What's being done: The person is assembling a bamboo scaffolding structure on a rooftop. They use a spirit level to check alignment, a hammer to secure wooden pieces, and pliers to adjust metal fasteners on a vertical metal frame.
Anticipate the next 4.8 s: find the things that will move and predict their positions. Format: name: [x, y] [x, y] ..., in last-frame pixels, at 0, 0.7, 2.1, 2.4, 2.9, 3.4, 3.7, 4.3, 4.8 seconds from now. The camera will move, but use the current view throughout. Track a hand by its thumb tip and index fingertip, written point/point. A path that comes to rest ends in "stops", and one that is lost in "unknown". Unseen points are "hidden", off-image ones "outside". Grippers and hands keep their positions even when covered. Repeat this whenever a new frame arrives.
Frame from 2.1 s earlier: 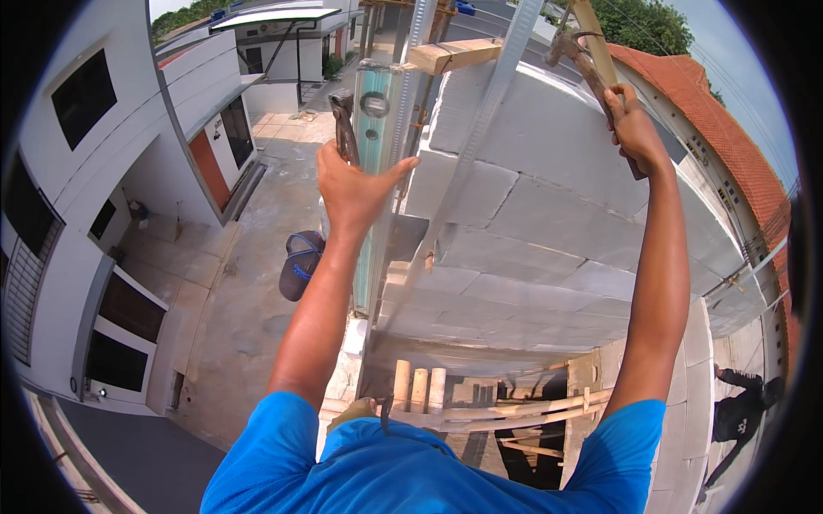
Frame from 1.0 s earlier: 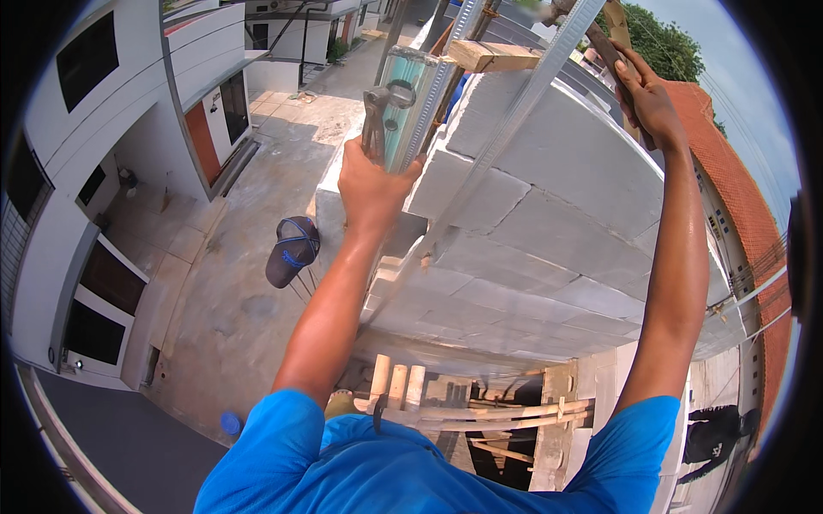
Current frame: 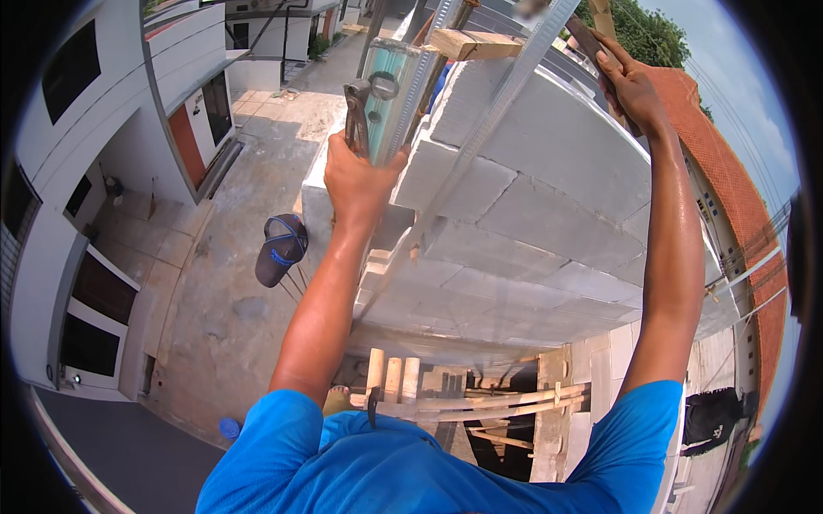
claw hammer with wooden handle: [599, 60] [619, 55] [594, 59] [589, 62] [589, 64] [619, 113] [627, 158] [485, 307] [441, 364]
metal pincer pliers: [356, 120] [360, 121] [358, 123] [356, 123] [356, 123] [317, 140] [321, 144] [332, 169] [304, 292]
left hand: [406, 149]/[361, 147] [407, 152]/[362, 144] [408, 154]/[362, 144] [407, 149]/[361, 147] [417, 156]/[362, 147] [370, 156]/[340, 151] [375, 163]/[345, 153] [370, 171]/[342, 175] [313, 280]/[317, 297]
right hand: [597, 56]/[590, 39] [611, 48]/[606, 31] [601, 58]/[594, 41] [594, 60]/[587, 42] [592, 65]/[583, 48] [622, 115]/[621, 105] [625, 166]/[615, 163] [464, 321]/[474, 321] [431, 380]/[438, 380]

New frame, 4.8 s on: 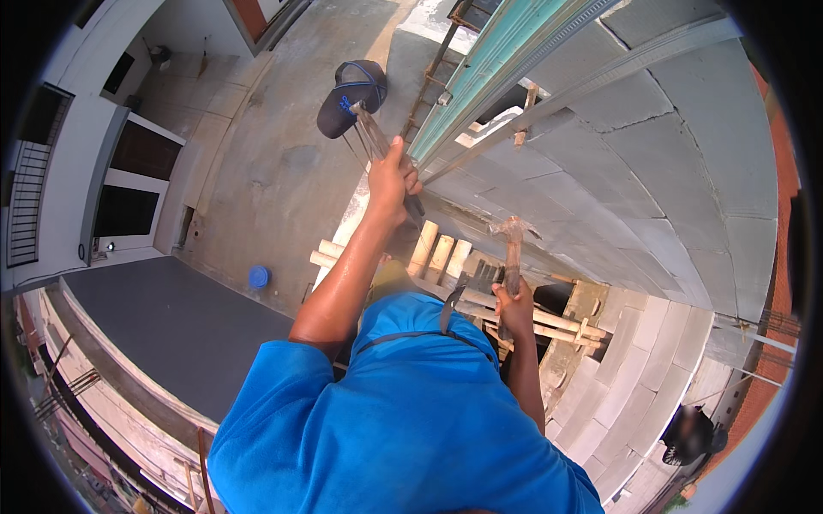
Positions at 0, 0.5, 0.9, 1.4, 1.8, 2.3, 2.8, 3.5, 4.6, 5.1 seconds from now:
claw hammer with wooden handle: [512, 270] [479, 315] [451, 316] [441, 299] [437, 294] [435, 293] [436, 295] [429, 311] [418, 311] [411, 311]
metal pincer pliers: [383, 152] [310, 257] [356, 259] [403, 276] [412, 266] [436, 257] [435, 262] [433, 289] [427, 288] [427, 288]
left hand: [398, 139]/[398, 161] [314, 242]/[315, 250] [366, 255]/[360, 261] [406, 277]/[404, 280] [414, 274]/[409, 273] [431, 263]/[428, 259] [429, 269]/[429, 262] [427, 294]/[429, 283] [446, 267]/[452, 257] [462, 249]/[461, 241]
right hand: [497, 285]/[503, 286] [471, 325]/[476, 321] [441, 327]/[447, 329] [433, 310]/[442, 309] [431, 308]/[440, 300] [428, 306]/[439, 297] [431, 306]/[439, 298] [419, 324]/[426, 314] [410, 322]/[421, 311] [430, 313]/[437, 315]

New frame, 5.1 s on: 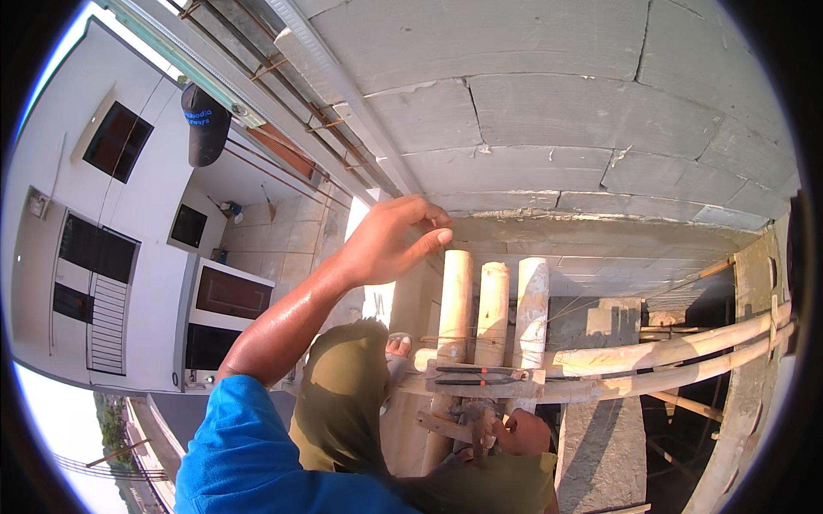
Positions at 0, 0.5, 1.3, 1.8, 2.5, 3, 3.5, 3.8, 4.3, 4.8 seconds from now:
left hand: [450, 238]/[445, 223] [113, 51]/[108, 51] unknown
right hand: [493, 427]/[512, 427] [532, 365]/[542, 350] unknown

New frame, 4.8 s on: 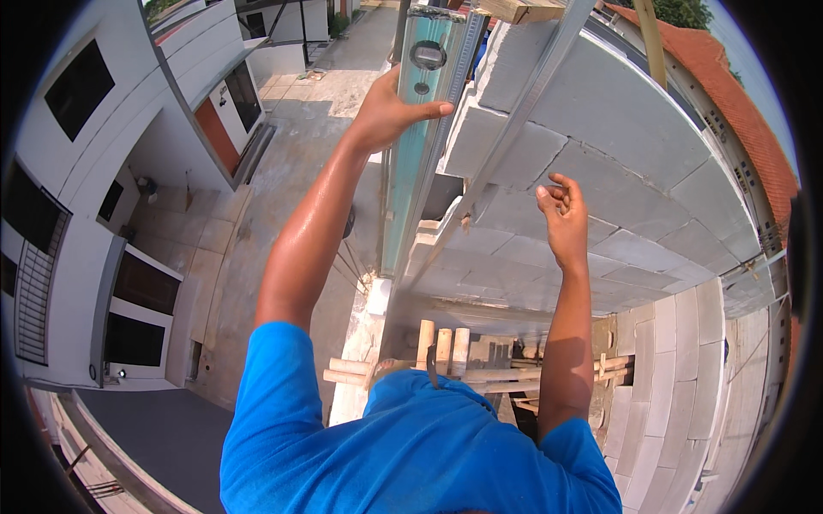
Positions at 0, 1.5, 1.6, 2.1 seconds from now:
left hand: [453, 111]/[436, 83] [422, 147]/[408, 112] [414, 149]/[400, 118] [425, 142]/[414, 108]
right hand: [541, 188]/[550, 178] [482, 392]/[487, 391] [487, 380]/[494, 376] [481, 373]/[486, 370]

